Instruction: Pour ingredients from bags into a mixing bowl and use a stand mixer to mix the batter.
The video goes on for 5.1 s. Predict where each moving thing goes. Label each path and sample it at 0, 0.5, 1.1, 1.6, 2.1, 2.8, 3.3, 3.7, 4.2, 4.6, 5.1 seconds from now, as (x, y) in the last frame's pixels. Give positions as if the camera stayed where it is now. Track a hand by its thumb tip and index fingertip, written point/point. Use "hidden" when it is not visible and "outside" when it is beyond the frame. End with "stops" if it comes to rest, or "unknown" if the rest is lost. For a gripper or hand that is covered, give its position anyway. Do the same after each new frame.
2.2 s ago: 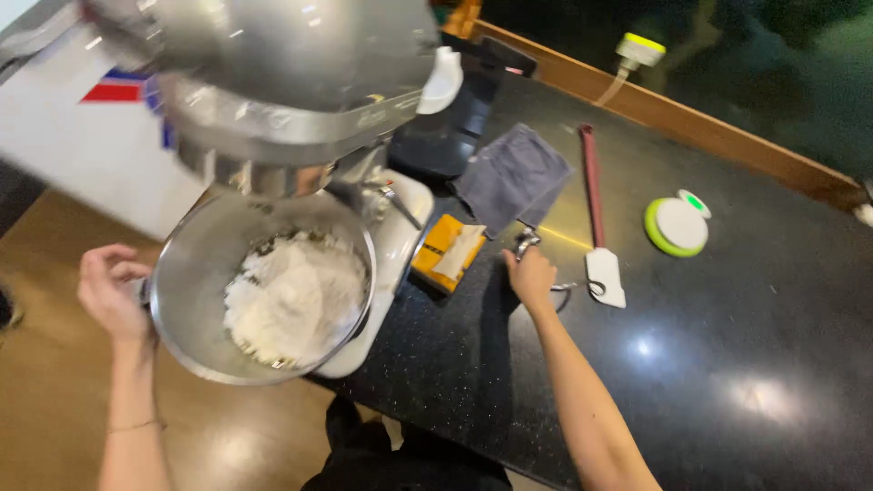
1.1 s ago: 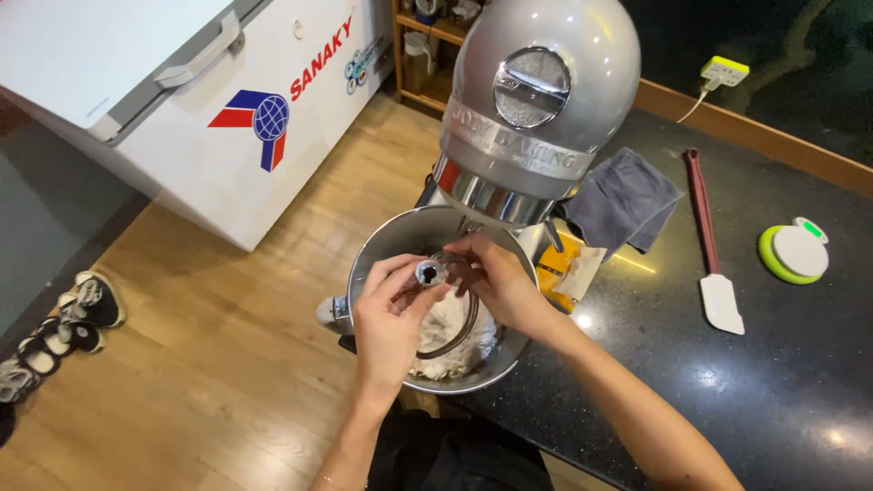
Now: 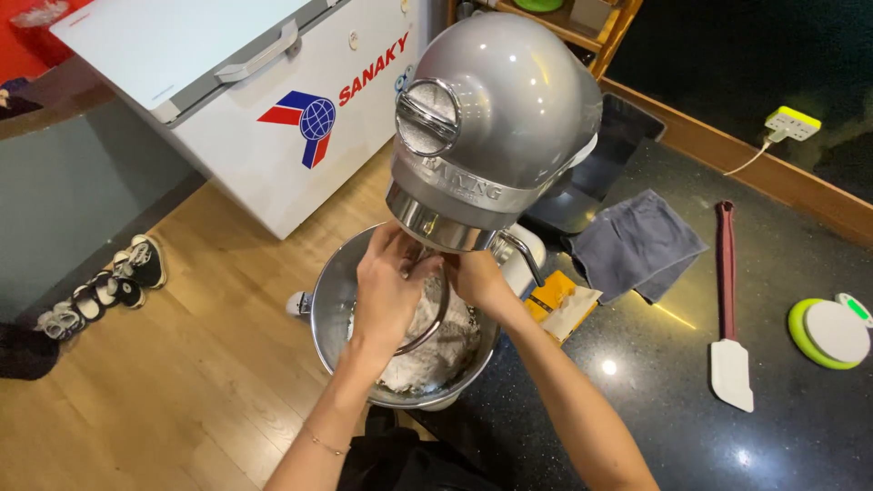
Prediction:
silver tilt-head stand mixer: (491, 130) (491, 130) (450, 200) (452, 217) (447, 216) (456, 214) (452, 224) (465, 213) stops
left hand: (435, 259)/(422, 229) (331, 164)/(323, 137) (333, 335)/(334, 357) (331, 400)/(336, 397) (327, 381)/(329, 381) (218, 360)/(316, 374) (243, 355)/(317, 381) (200, 284)/(262, 266) (312, 246)/(331, 280) (309, 244)/(331, 280) (305, 248)/(322, 284)
right hand: (439, 260)/(441, 234) (512, 321)/(496, 312) (564, 277)/(557, 259) (585, 210)/(584, 244) (638, 212)/(580, 202) (509, 252)/(516, 240) (514, 245)/(517, 248) (544, 263)/(528, 261) (533, 273)/(524, 276) (517, 249)/(523, 232) (513, 242)/(516, 235)

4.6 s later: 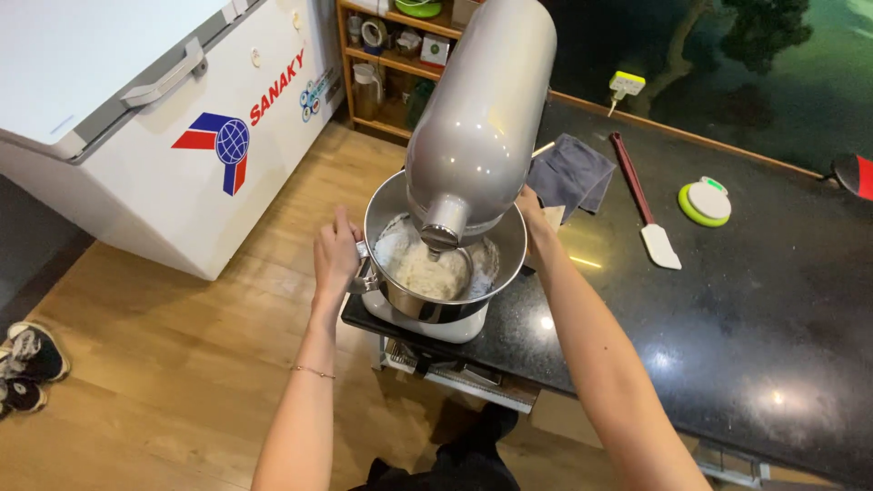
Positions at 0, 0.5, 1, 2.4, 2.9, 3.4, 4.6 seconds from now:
right hand: (496, 189)/(495, 176) (489, 187)/(487, 183) (519, 196)/(513, 211) (521, 196)/(515, 214) (521, 198)/(516, 215) (523, 199)/(519, 216) (500, 192)/(498, 184)

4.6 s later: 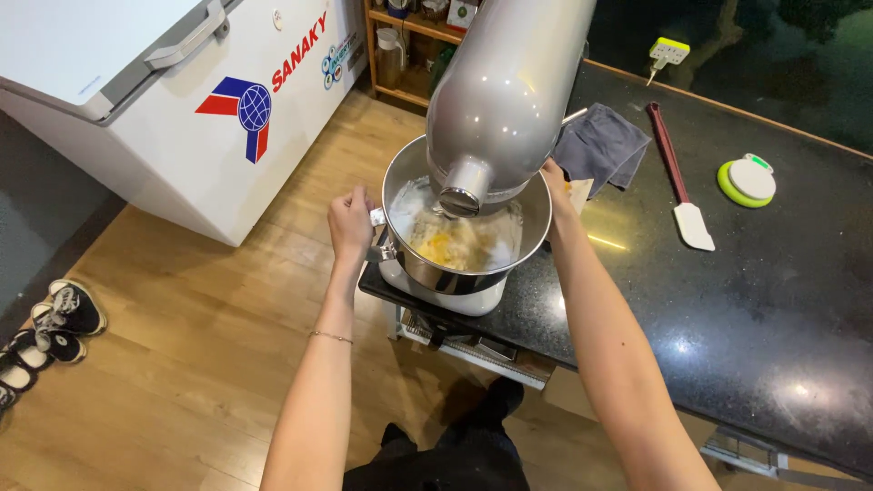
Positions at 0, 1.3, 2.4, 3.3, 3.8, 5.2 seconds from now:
right hand: (523, 161)/(520, 153) (550, 163)/(542, 185) (553, 162)/(542, 188) (553, 163)/(543, 187) (553, 163)/(541, 189) (527, 154)/(521, 154)

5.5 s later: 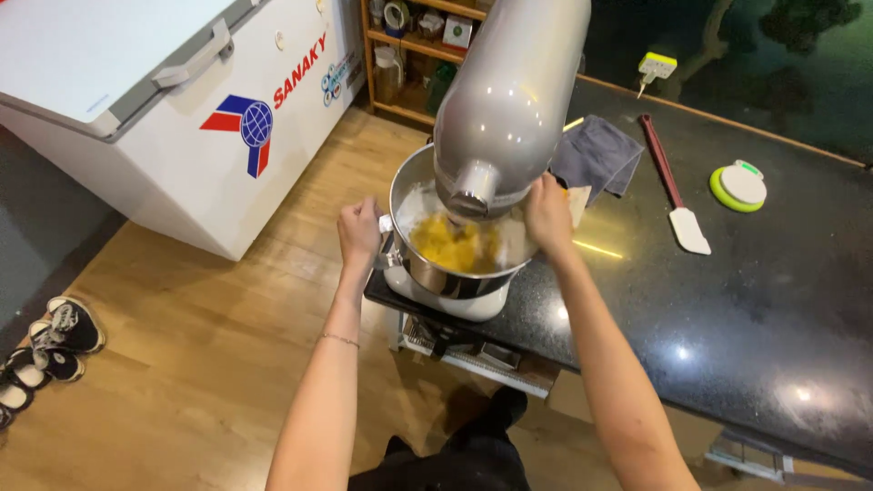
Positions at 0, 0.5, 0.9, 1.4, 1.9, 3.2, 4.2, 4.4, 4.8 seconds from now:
white spatula with red handle: (672, 188) (672, 188) (672, 188) (672, 188) (672, 188) (661, 199) (774, 229) (821, 246) (721, 251)
gray cloth: (597, 158) (597, 158) (597, 158) (597, 158) (597, 158) (597, 158) (580, 147) (590, 143) (590, 143)
left hand: (370, 197)/(378, 220) (372, 196)/(381, 218) (371, 198)/(379, 217) (371, 198)/(379, 217) (371, 196)/(378, 216) (600, 285)/(600, 272) (612, 149)/(590, 132) (697, 192)/(709, 238) (664, 370)/(682, 387)
right hand: (542, 174)/(534, 175) (545, 176)/(539, 176) (546, 177)/(539, 178) (547, 177)/(539, 181) (548, 177)/(540, 183) (663, 201)/(671, 202) (745, 254)/(735, 248) (765, 229)/(765, 221) (715, 297)/(676, 285)

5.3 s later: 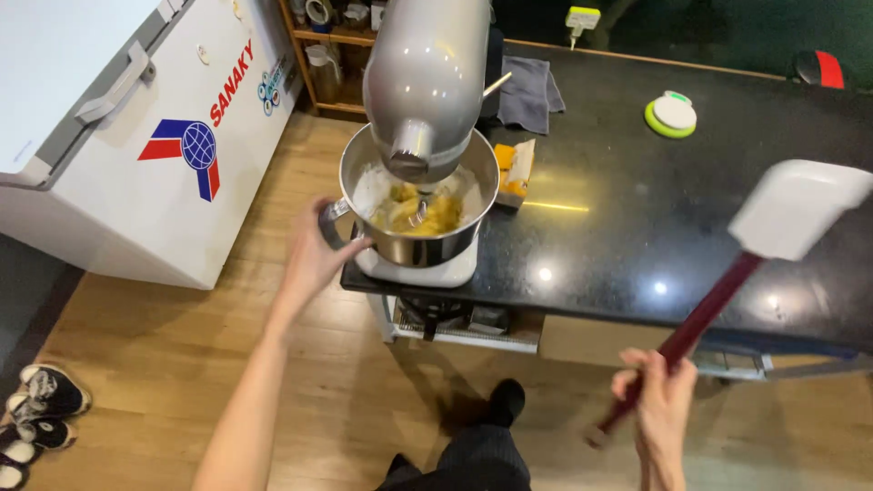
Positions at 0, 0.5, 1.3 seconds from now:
white spatula with red handle: (723, 293) (567, 355) (548, 322)
left hand: (368, 239)/(325, 197) (371, 230)/(337, 221) (370, 233)/(336, 223)
right hand: (662, 354)/(652, 356) (552, 344)/(531, 347) (534, 335)/(517, 352)

